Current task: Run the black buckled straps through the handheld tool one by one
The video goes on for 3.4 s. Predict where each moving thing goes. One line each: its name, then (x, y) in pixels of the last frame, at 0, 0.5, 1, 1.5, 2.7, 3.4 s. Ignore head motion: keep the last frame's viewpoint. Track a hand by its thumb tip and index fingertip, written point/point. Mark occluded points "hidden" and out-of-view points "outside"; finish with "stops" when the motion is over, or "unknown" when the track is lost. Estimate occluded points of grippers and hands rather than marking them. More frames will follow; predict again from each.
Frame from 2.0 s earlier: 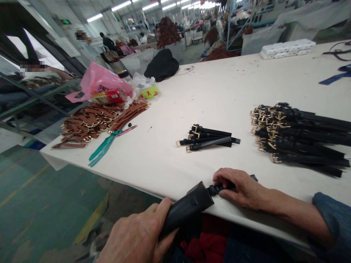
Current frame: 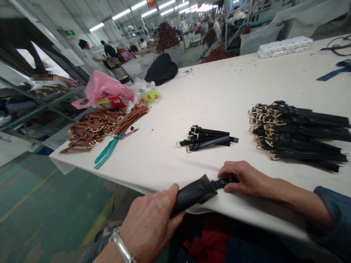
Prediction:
black handheld electric trimmer: (191, 194) (191, 190) (207, 180) (179, 193) (178, 200) (180, 198)
left hand: (180, 209)/(177, 203) (183, 202)/(176, 198) (199, 195)/(191, 188) (173, 205)/(168, 199) (168, 216)/(164, 207) (170, 214)/(168, 206)
right hand: (229, 188)/(221, 181) (228, 190)/(216, 173) (230, 188)/(214, 166) (230, 189)/(215, 171) (229, 190)/(218, 180) (224, 189)/(219, 183)

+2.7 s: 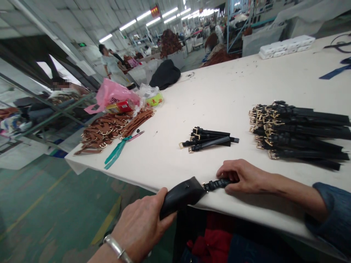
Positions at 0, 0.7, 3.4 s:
black strap with gold buckle: (211, 143) (211, 143) (226, 177)
right hand: (229, 188)/(218, 179) (224, 187)/(220, 182) (219, 184)/(212, 176)

